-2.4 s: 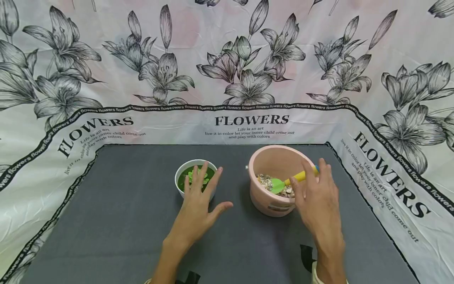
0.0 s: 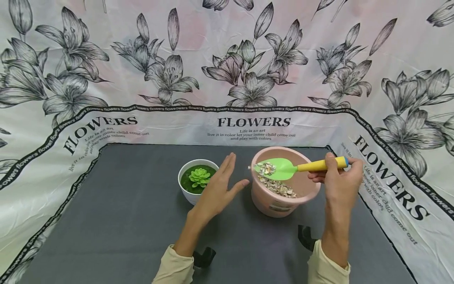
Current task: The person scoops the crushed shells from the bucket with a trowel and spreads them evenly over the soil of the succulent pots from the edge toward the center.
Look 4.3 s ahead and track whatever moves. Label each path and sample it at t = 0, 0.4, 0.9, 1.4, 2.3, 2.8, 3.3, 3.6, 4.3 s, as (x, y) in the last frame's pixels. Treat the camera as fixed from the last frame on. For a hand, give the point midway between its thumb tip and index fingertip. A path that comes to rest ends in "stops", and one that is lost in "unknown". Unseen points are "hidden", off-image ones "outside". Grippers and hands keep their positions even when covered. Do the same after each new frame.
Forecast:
green trowel with yellow and blue handle: (299, 168) (269, 162) (236, 161) (218, 167) (206, 170) (206, 171) (228, 163) (270, 156) (292, 175)
white pot with green succulent: (198, 181) (198, 181) (198, 181) (199, 182) (199, 187) (199, 191) stops
left hand: (244, 167) (214, 160) (190, 175) (186, 176) (193, 185) (193, 191) (197, 185) (208, 174) (262, 176)
right hand: (336, 156) (302, 147) (263, 144) (238, 149) (218, 156) (218, 158) (250, 149) (299, 145) (304, 164)

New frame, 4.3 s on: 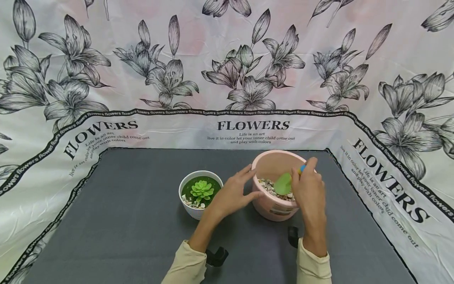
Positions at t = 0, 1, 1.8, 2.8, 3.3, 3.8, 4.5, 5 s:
green trowel with yellow and blue handle: (292, 178) (295, 176) (306, 172) (277, 168) (257, 169) (240, 173) (216, 179) (211, 177)
left hand: (262, 179) (261, 181) (260, 181) (231, 178) (220, 177) (204, 183) (200, 193) (198, 193)
right hand: (304, 167) (322, 164) (341, 161) (309, 155) (287, 154) (267, 157) (235, 162) (226, 163)

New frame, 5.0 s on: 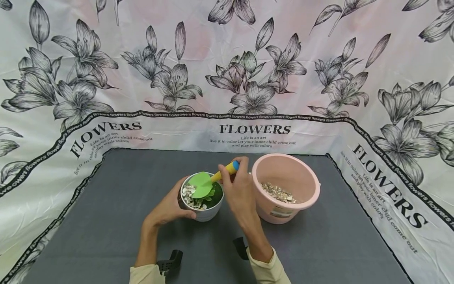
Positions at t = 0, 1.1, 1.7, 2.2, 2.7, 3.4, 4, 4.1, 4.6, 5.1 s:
green trowel with yellow and blue handle: (214, 178) (211, 179) (222, 176) (257, 169) (308, 173) (287, 180) (288, 181) (288, 181) (292, 178) (298, 176)
left hand: (200, 194) (196, 199) (197, 192) (221, 184) (266, 183) stops
right hand: (229, 164) (224, 164) (241, 163) (285, 157) (326, 164) (299, 170) (309, 165) (312, 165) (321, 163) (331, 164)

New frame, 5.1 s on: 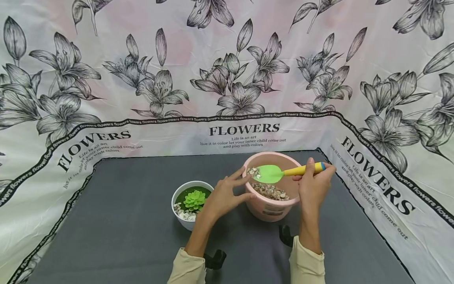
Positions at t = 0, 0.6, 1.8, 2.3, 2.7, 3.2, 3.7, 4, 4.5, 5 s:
green trowel with yellow and blue handle: (286, 173) (295, 172) (253, 172) (226, 179) (209, 185) (199, 182) (197, 182) (207, 179) (281, 159) (283, 175)
left hand: (257, 184) (256, 182) (200, 183) (186, 198) (187, 202) (188, 203) (189, 203) (192, 207) (201, 186) (253, 179)
right hand: (317, 159) (331, 160) (284, 154) (252, 158) (226, 163) (210, 168) (210, 168) (223, 164) (305, 147) (289, 164)

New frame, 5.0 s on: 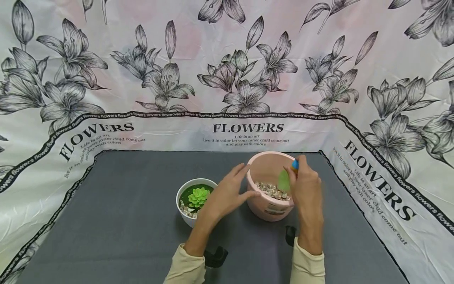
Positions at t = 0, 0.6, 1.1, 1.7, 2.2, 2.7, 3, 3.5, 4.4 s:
green trowel with yellow and blue handle: (288, 175) (282, 179) (282, 178) (282, 177) (293, 175) (297, 175) (296, 173) (278, 170) (235, 176)
left hand: (257, 177) (261, 181) (260, 181) (260, 181) (260, 181) (259, 182) (254, 181) (228, 181) (194, 194)
right hand: (294, 165) (293, 165) (295, 165) (306, 162) (322, 164) (331, 164) (331, 162) (311, 158) (262, 158)

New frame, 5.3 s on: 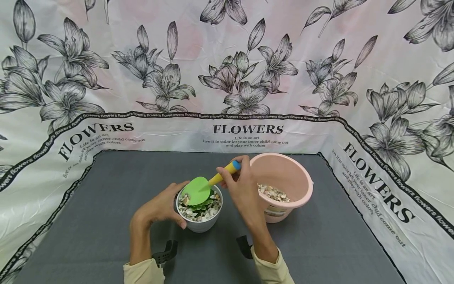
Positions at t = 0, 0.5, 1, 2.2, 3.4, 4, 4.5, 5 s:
green trowel with yellow and blue handle: (212, 182) (212, 180) (219, 177) (284, 184) (282, 183) (293, 180) (298, 178) (284, 177)
left hand: (195, 203) (194, 204) (194, 209) (262, 180) (259, 182) unknown
right hand: (227, 165) (226, 167) (238, 163) (291, 175) (306, 172) (324, 174) (330, 171) (317, 168)

